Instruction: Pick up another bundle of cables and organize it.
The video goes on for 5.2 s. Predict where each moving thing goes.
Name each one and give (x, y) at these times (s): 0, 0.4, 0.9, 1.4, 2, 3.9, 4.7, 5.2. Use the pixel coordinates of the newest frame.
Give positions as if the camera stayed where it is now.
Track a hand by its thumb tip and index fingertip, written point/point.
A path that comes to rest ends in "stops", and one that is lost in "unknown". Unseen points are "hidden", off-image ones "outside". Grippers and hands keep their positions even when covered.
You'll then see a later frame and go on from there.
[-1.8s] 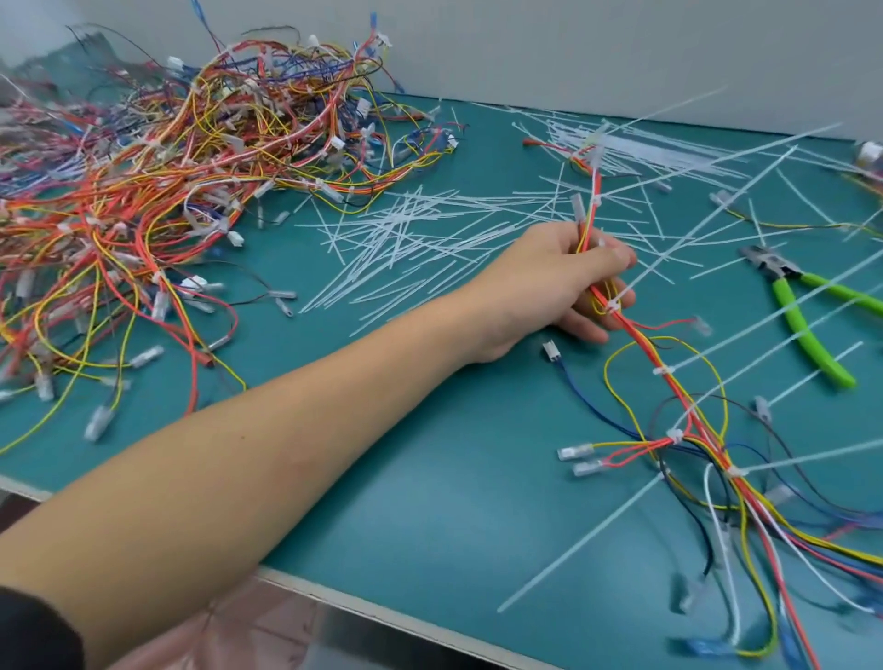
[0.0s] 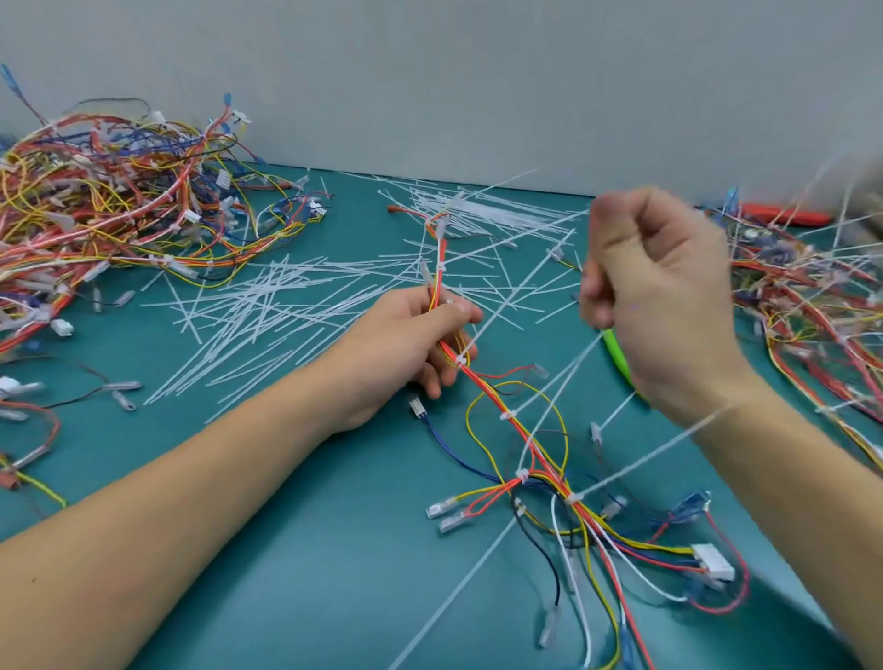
zip-tied multicolored cable bundle: hidden (482, 359) (484, 354) (497, 346) (420, 279) (584, 484) (523, 501) (546, 504)

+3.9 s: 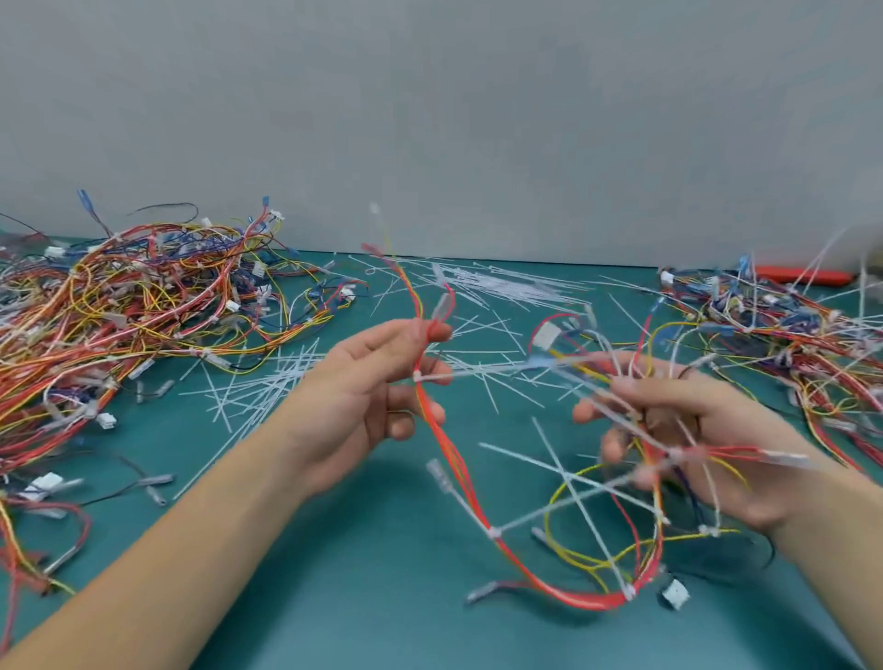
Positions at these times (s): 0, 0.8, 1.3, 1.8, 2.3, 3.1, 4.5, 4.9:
zip-tied multicolored cable bundle: (621, 594) (556, 611) (582, 615) (597, 616) (595, 603) (600, 614) stops
left hand: (425, 324)/(448, 329) (436, 339)/(466, 348) (456, 359)/(481, 344) (486, 382)/(482, 344) (472, 386)/(480, 350) (485, 397)/(489, 361) (464, 395)/(478, 362) (477, 393)/(480, 362)
right hand: (620, 398)/(579, 370) (596, 393)/(579, 361) (582, 396)/(586, 338) (533, 440)/(520, 406) (524, 454)/(506, 418) (565, 395)/(531, 376) (564, 388)/(542, 400) (569, 382)/(519, 374)

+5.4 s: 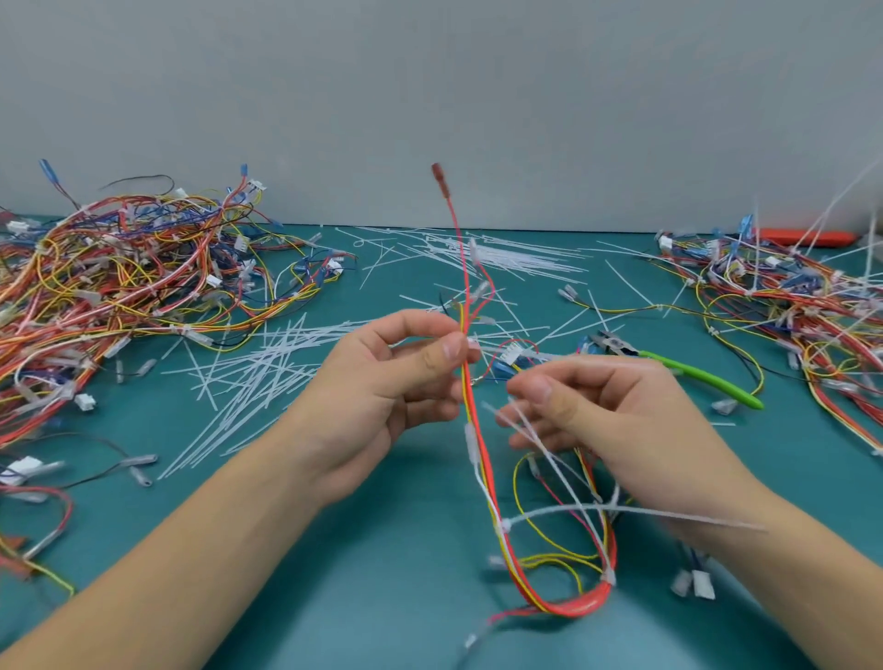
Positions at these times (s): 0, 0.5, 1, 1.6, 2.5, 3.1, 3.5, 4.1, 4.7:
zip-tied multicolored cable bundle: (606, 577) (561, 575) (563, 521) (501, 458) (480, 440) (475, 409) (551, 317) (502, 350) (451, 324)
left hand: (467, 350)/(460, 335) (440, 328)/(453, 332) (497, 403)/(506, 366) (446, 348)/(465, 343) (427, 319)/(449, 302) (413, 304)/(447, 290) (475, 395)/(500, 366) (534, 412)/(524, 392) (486, 352)/(476, 353)
right hand: (530, 383)/(508, 388) (506, 456)/(489, 457) (545, 376)/(526, 391) (549, 377)/(534, 372) (506, 477)/(499, 444) (513, 433)/(507, 427) (561, 371)/(552, 359) (525, 394)/(519, 374) (525, 400)/(522, 381)

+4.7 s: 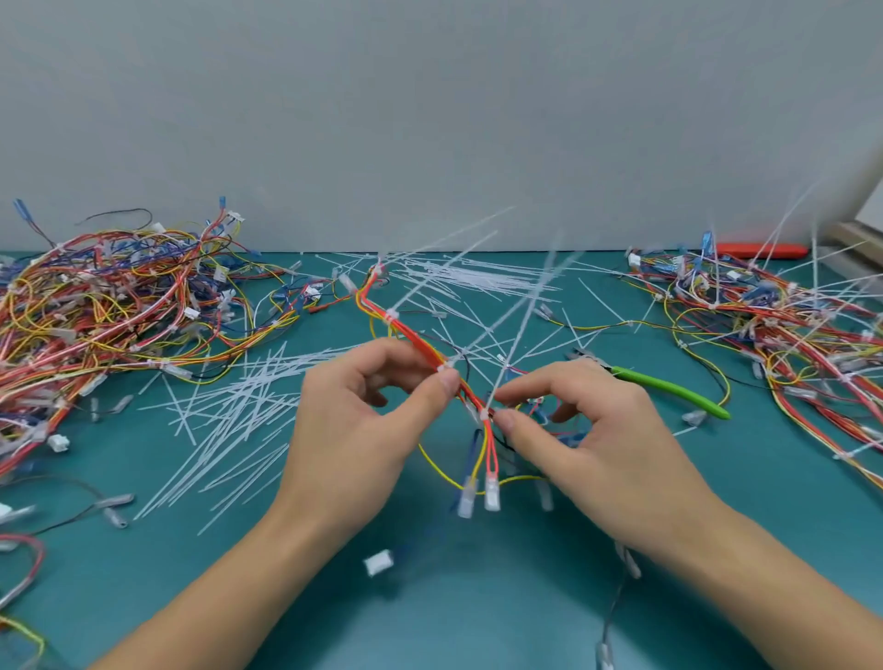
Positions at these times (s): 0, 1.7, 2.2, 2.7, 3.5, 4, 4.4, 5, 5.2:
zip-tied multicolored cable bundle: (425, 351) (405, 352) (400, 340) (403, 342) (454, 367) (486, 396) (507, 424) (526, 508) (519, 522)
left hand: (459, 378)/(450, 379) (396, 346)/(407, 332) unknown
right hand: (500, 422)/(497, 403) (552, 361)/(554, 359) (569, 350)/(506, 359) (556, 398)/(499, 385) (586, 324)/(537, 338) (585, 343)/(568, 325) (589, 370)/(577, 346) (572, 345)/(572, 340) (586, 349)/(564, 357)

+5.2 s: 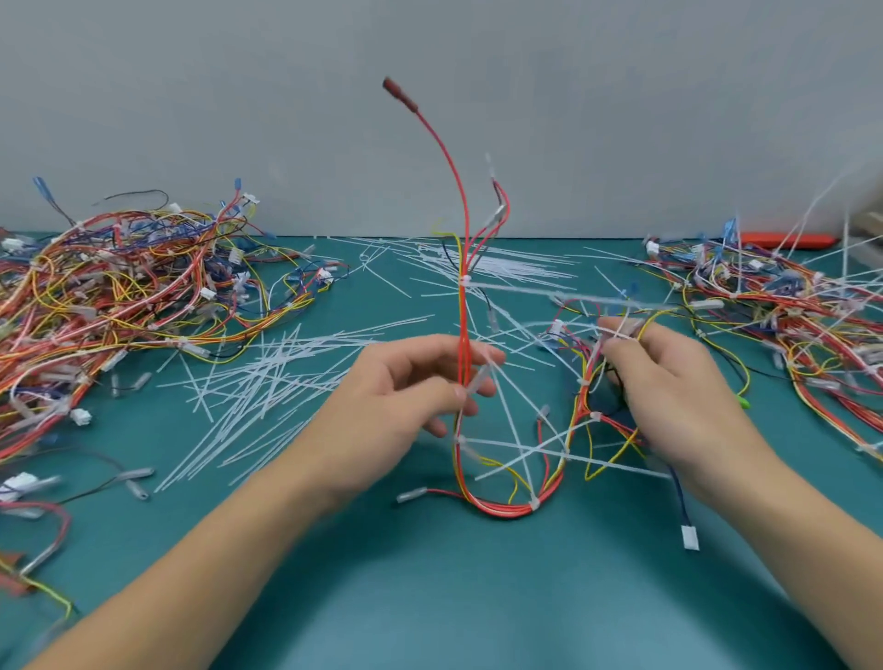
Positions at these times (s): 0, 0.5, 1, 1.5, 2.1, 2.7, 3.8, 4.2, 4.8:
zip-tied multicolored cable bundle: (534, 504) (484, 506) (479, 540) (464, 538) (488, 503) (510, 522) (465, 444) (517, 455) (624, 563)
left hand: (455, 387)/(497, 366) (351, 289)/(396, 301) (406, 295)/(440, 285) (374, 282)/(423, 282) (336, 307)/(352, 300) (338, 312)/(362, 303) (287, 283)/(237, 240) (2, 232)/(16, 220) (206, 204)/(260, 161)
right hand: (605, 333)/(581, 343) (574, 349)/(577, 320) (576, 348)/(569, 336) (576, 351)/(556, 346) (598, 333)/(571, 296) (597, 336)/(571, 303) (605, 331)/(580, 289) (617, 328)/(600, 292) (605, 360)/(589, 331)

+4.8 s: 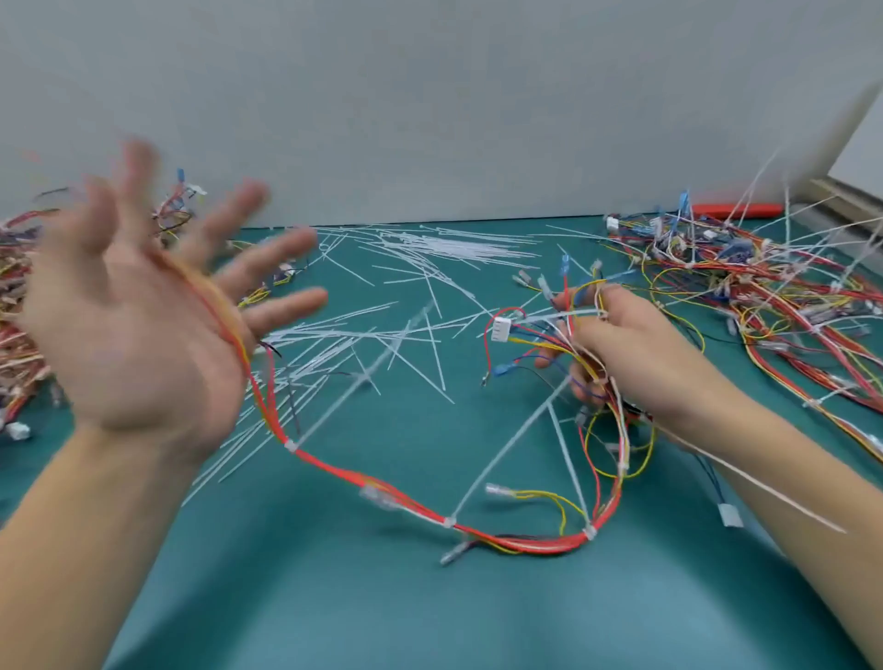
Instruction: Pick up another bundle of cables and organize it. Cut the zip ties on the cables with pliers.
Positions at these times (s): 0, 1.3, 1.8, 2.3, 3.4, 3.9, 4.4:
zip-tied multicolored cable bundle: (588, 532) (601, 518) (638, 415) (393, 200) (374, 217) (376, 235) (350, 225)
green-handled cutting pliers: (682, 361) (682, 361) (634, 364) (593, 366) (613, 254) (529, 326) (495, 345)
left hand: (126, 191)/(187, 142) (446, 630)/(396, 581) (478, 475)/(440, 485) (322, 285)/(313, 317) (404, 319)/(387, 304) (433, 412)/(382, 326) (419, 359)/(353, 305)
right hand: (568, 336)/(551, 308) (573, 314)/(570, 297) (556, 278)/(510, 294) (569, 308)/(558, 312) (649, 231)/(559, 261) (548, 294)/(443, 353) (517, 331)/(429, 370)

